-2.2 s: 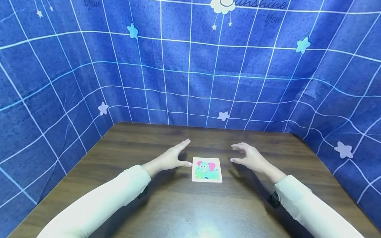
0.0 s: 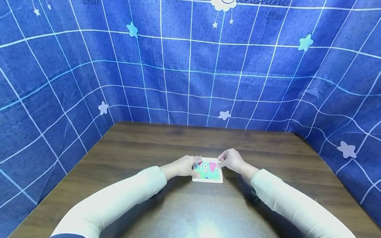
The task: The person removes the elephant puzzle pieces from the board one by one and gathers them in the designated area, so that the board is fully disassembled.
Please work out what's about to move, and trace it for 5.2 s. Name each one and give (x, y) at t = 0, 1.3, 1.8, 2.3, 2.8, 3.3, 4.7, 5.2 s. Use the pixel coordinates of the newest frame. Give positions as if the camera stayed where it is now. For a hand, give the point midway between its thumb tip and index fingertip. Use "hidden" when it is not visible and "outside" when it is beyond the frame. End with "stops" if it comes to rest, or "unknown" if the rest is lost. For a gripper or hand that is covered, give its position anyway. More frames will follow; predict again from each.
pink and white corner puzzle piece: (215, 163) (215, 163) (215, 159) (215, 155) (215, 148) (215, 141) stops
right hand: (214, 164) (213, 163) (214, 159) (214, 154) (213, 146) (214, 140) (217, 139) (217, 139)

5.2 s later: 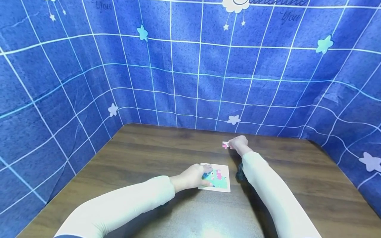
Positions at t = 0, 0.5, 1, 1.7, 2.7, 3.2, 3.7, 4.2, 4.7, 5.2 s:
right hand: (226, 144) (229, 144) (229, 144) (227, 144) (223, 161) (221, 172) stops

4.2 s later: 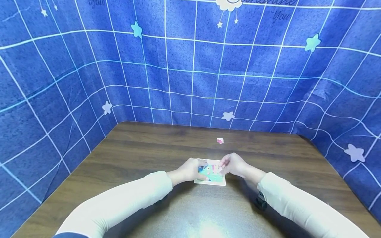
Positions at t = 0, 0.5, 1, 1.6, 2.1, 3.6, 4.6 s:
pink and teal puzzle piece: (217, 171) (217, 170) (217, 169) (217, 170) (217, 168) (223, 155) (221, 150)
right hand: (216, 172) (216, 169) (216, 169) (215, 169) (216, 166) (223, 153) (221, 148)

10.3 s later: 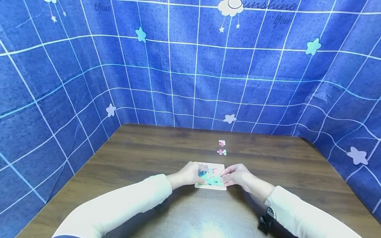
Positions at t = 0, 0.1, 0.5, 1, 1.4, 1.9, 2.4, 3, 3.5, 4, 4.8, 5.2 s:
green and teal corner puzzle piece: (218, 181) (219, 181) (222, 176) (227, 164) (226, 157) (226, 157) (225, 160) (224, 161) stops
right hand: (216, 178) (217, 178) (222, 171) (224, 161) (224, 156) (225, 156) (223, 159) (222, 159) (221, 159) (222, 158) (212, 170) (211, 174)

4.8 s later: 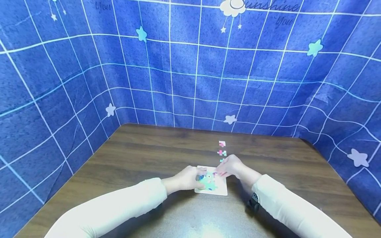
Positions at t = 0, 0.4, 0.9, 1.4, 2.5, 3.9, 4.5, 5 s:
mostly white edge puzzle piece: (211, 172) (211, 172) (211, 172) (211, 172) (210, 170) (211, 167) (213, 157) (211, 148)
right hand: (212, 171) (211, 175) (212, 175) (212, 175) (210, 172) (212, 169) (213, 159) (212, 149)

